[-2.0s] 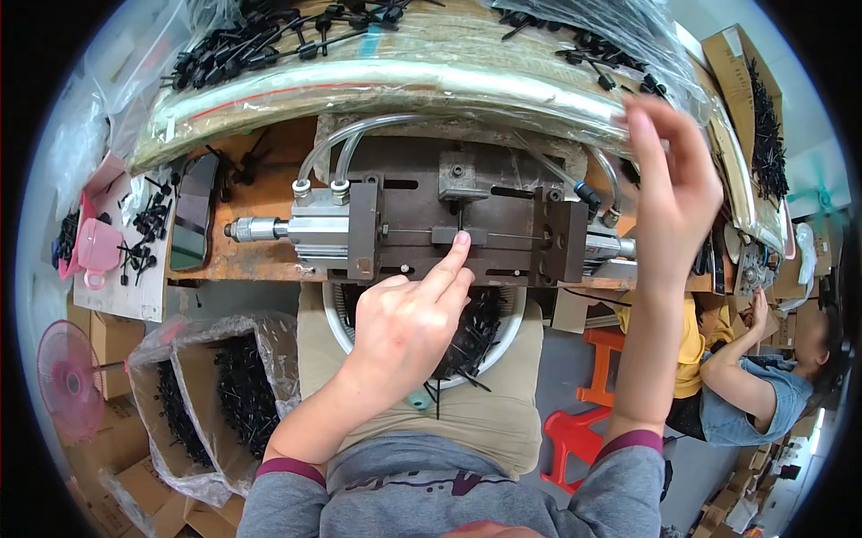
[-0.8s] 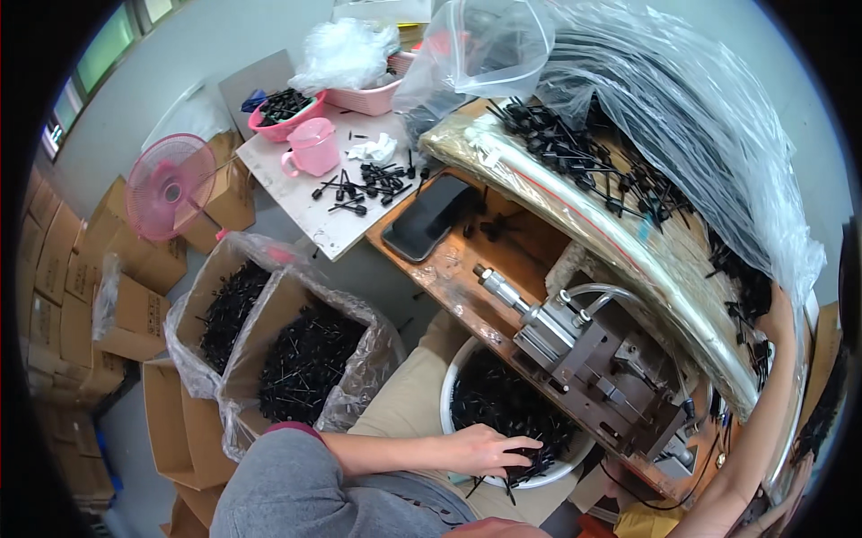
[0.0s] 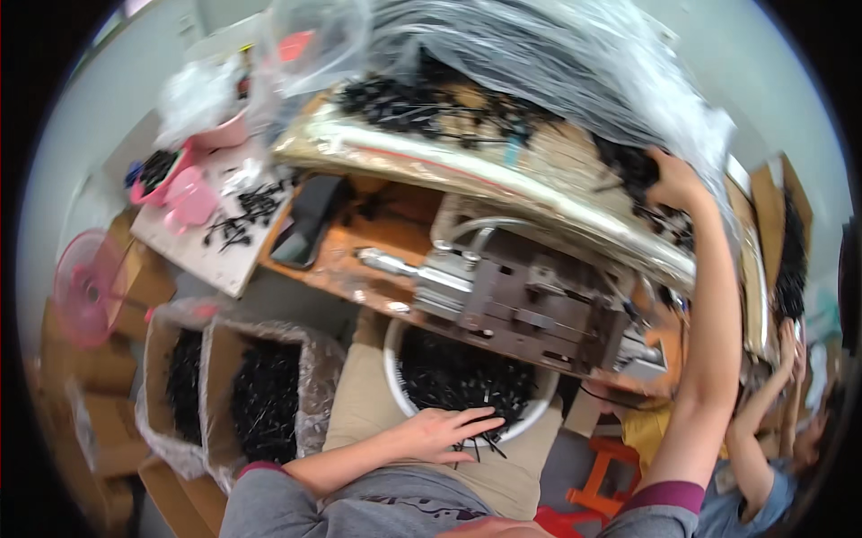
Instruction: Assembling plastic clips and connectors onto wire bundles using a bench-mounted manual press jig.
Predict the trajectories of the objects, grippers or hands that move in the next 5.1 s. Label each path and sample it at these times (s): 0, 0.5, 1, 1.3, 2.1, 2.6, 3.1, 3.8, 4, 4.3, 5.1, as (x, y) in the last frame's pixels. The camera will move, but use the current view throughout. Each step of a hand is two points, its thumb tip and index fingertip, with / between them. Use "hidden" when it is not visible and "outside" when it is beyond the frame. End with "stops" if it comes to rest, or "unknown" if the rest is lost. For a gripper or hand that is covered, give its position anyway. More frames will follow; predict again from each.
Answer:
round white basket of black parts: (470, 377) (470, 377) (470, 377) (470, 377) (470, 377) (449, 388) (461, 403) (475, 393) (469, 393) (468, 392) (478, 390)
left hand: (469, 460)/(500, 420) (469, 462)/(492, 419) (412, 387)/(415, 365) (434, 440)/(447, 427) (446, 375)/(443, 350) (369, 323)/(359, 306) (377, 332)/(376, 319) (396, 372)/(398, 341) (481, 420)/(502, 393) (628, 196)/(633, 152) (572, 174)/(561, 152)
right hand: (655, 203)/(647, 153) (625, 192)/(634, 151) (514, 450)/(511, 430) (490, 439)/(474, 420) (465, 377)/(470, 345) (521, 407)/(537, 391) (528, 398)/(528, 394) (535, 392)/(548, 379) (536, 396)/(552, 383) (539, 394)/(553, 381) (531, 402)/(552, 393)

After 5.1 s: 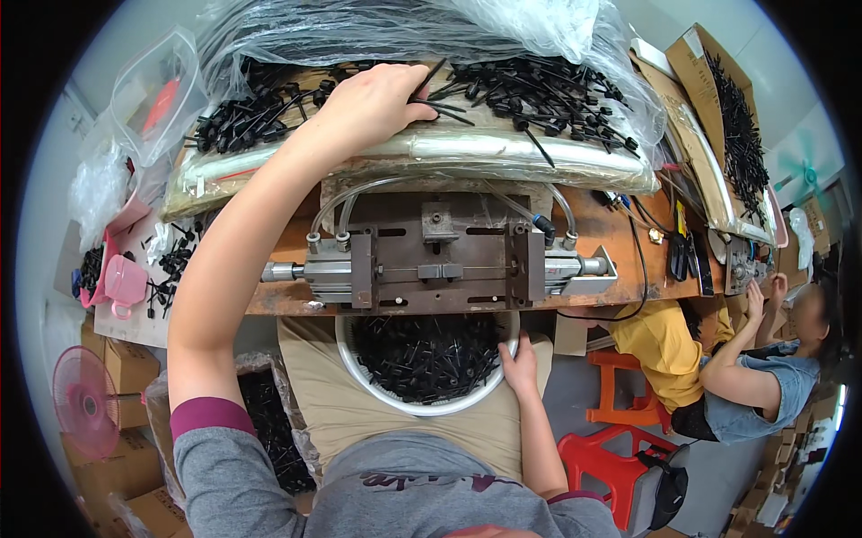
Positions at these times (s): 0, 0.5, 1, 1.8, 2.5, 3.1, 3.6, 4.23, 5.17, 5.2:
small bunch of black wands: (428, 83) (409, 61) (442, 266) (373, 310) (369, 310) (380, 308) (372, 325) (390, 327) (408, 293) (405, 297)
left hand: (431, 109)/(413, 92) (407, 70)/(402, 57) (452, 289)/(461, 298) (371, 326)/(401, 335) (360, 313)/(389, 321) (388, 322)/(411, 315) (384, 328)/(405, 313) (329, 295)/(421, 298) (399, 352)/(395, 299) (401, 356)/(396, 308)
right hand: (502, 343)/(521, 327) (497, 365)/(507, 342) (452, 353)/(450, 331) (440, 337)/(447, 316) (441, 331)/(445, 310) (438, 359)/(438, 327) (457, 340)/(452, 321) (434, 380)/(425, 353) (460, 334)/(449, 311) (460, 335)/(449, 310)

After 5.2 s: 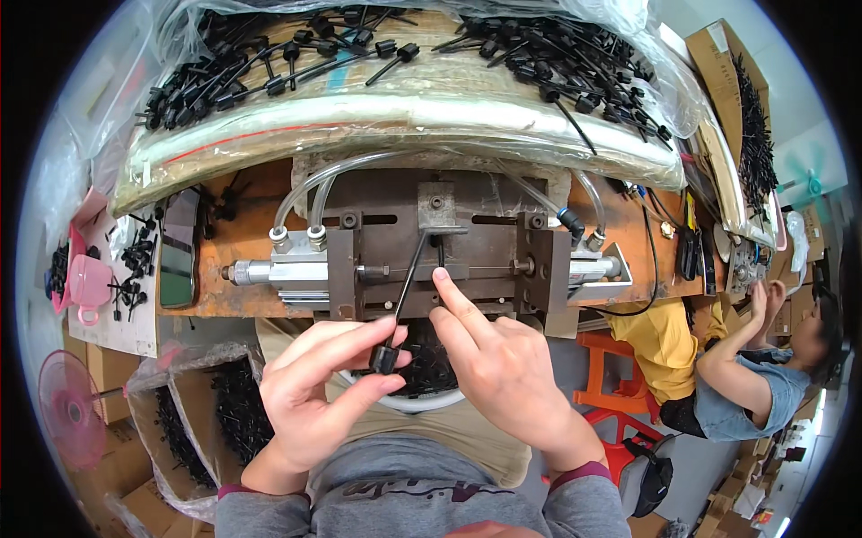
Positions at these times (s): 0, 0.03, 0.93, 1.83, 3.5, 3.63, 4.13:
small bunch of black wands: (400, 307) (397, 311) (440, 257) hidden hidden hidden hidden
small bunch of black wands: hidden hidden (540, 83) (556, 94) (537, 345) (559, 324) (552, 332)
black plastic applicator wand: hidden hidden hidden hidden (463, 383) (440, 294) (438, 262)
black plastic applicator wand: hidden hidden hidden hidden (369, 428) (401, 417) hidden
left hand: (391, 379)/(384, 317) (393, 382)/(386, 328) (438, 336)/(437, 317) (458, 376)/(439, 308) (437, 424)/(448, 394) (433, 382)/(440, 355) (431, 339)/(437, 316)
right hand: (460, 345)/(448, 319) (460, 346)/(449, 319) (569, 100)/(553, 75) (581, 63)/(545, 62) (569, 299)/(548, 298) (594, 297)/(574, 290) (558, 332)/(563, 305)

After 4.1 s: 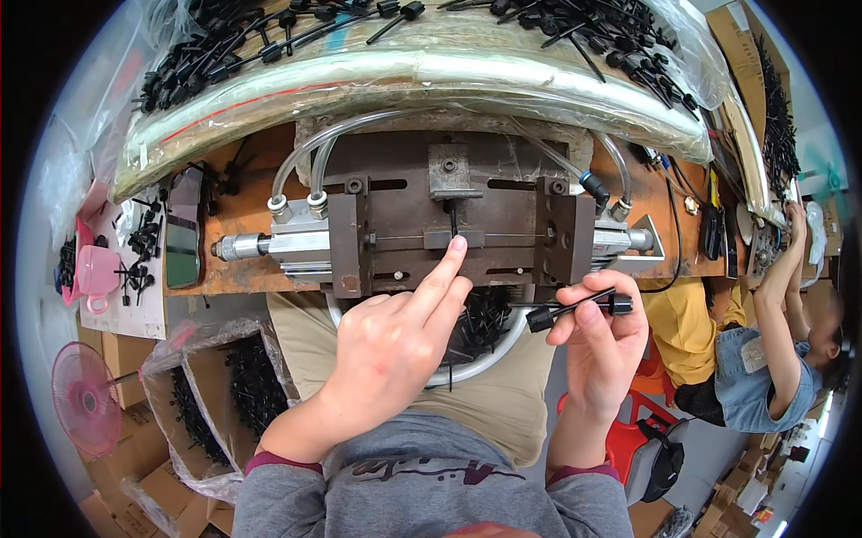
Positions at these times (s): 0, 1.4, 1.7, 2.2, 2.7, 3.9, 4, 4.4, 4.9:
small bunch of black wands: (576, 307) (549, 309) (513, 290) (454, 233) (456, 268) (485, 323) hidden hidden hidden
black plastic applicator wand: hidden (421, 411) (376, 398) (360, 400) (383, 401) (328, 420) (309, 422) (252, 448) (237, 380)
black plastic applicator wand: hidden (473, 331) (432, 309) (420, 302) (424, 296) (367, 325) (339, 319) (241, 352) (252, 258)
left hand: (447, 311)/(453, 286) (455, 385)/(465, 341) (424, 364)/(420, 316) (417, 356)/(414, 315) (422, 347)/(430, 304) (370, 377)/(367, 344) (350, 378)/(340, 346) (276, 392)/(247, 373) (286, 317)/(250, 277)
right hand: (583, 307)/(589, 278) (528, 315)/(520, 269) (476, 340)/(497, 302) (459, 310)/(459, 287) (462, 333)/(468, 296) (476, 334)/(477, 305) (470, 304)/(476, 263) unknown

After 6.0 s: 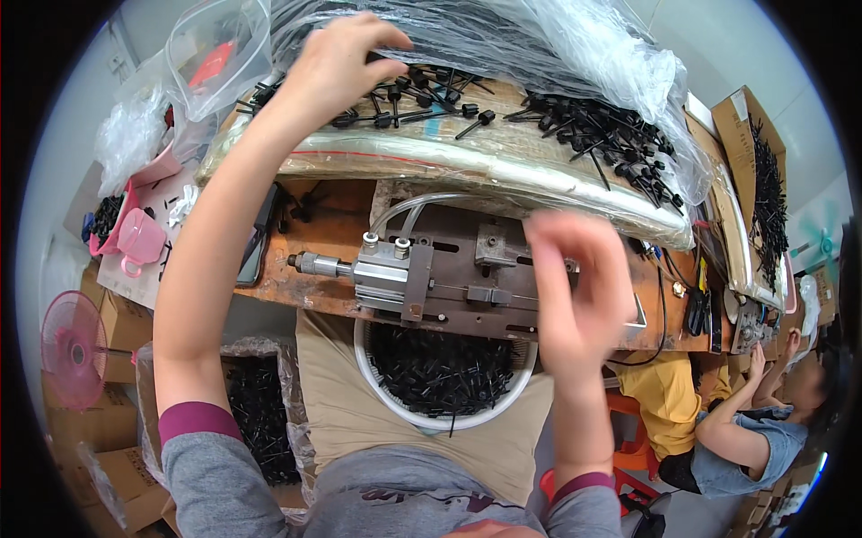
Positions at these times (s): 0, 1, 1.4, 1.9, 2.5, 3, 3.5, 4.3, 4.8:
black wand with brush tip: hidden hidden (483, 27) (438, 281) (455, 323) (468, 328) (485, 323) (474, 318) (446, 343)
black plastic applicator wand: hidden (533, 114) (545, 124) (549, 274) (493, 294) (498, 288) (499, 286) hidden hidden
left hand: (396, 68)/(395, 44) (474, 75)/(470, 64) (478, 50)/(478, 38) (410, 349)/(420, 299) (449, 386)/(445, 351) (458, 382)/(461, 353) (457, 380)/(469, 358) (456, 367)/(463, 348) (438, 389)/(443, 368)
right hand: (543, 244)/(541, 238) (540, 131)/(546, 111) (542, 128)/(544, 112) (549, 310)/(558, 295) (482, 358)/(485, 327) (495, 360)/(496, 328) (494, 353)/(496, 330) (495, 385)/(501, 375) (459, 420)/(465, 405)

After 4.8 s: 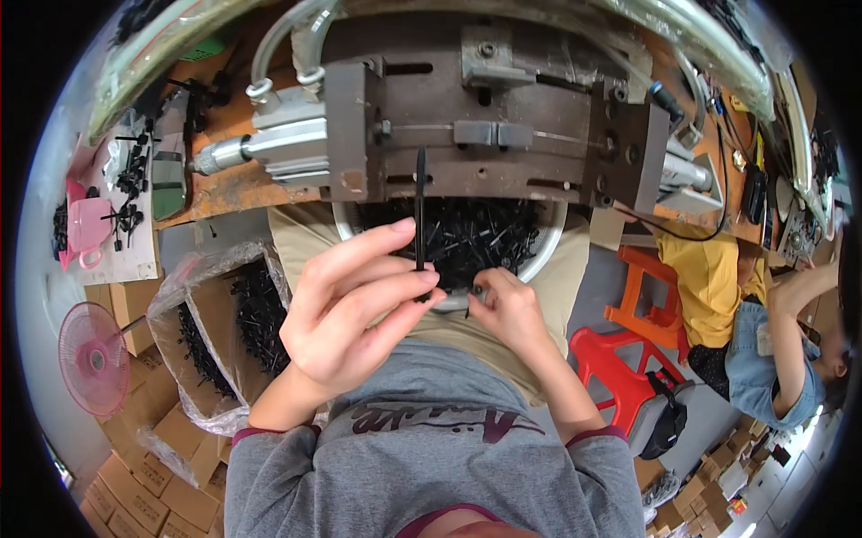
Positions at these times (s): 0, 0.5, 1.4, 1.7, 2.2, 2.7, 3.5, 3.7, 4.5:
black wand with brush tip: (420, 222) (361, 234) (435, 260) (438, 268) (451, 275) (420, 254) (538, 255) (521, 262) (498, 307)
left hand: (421, 291)/(418, 267) (392, 307)/(366, 295) (429, 338)/(422, 315) (423, 343)/(423, 325) (427, 357)/(426, 338) (437, 283)/(424, 259) (428, 270)/(440, 250) (433, 277)/(446, 258) (460, 375)/(468, 354)
right hand: (472, 299)/(477, 280) outside (456, 190)/(427, 208) (468, 196)/(431, 211) (494, 205)/(450, 211) (435, 254)/(421, 237) (563, 243)/(544, 232) (542, 247)/(526, 239) (541, 255)/(511, 266)

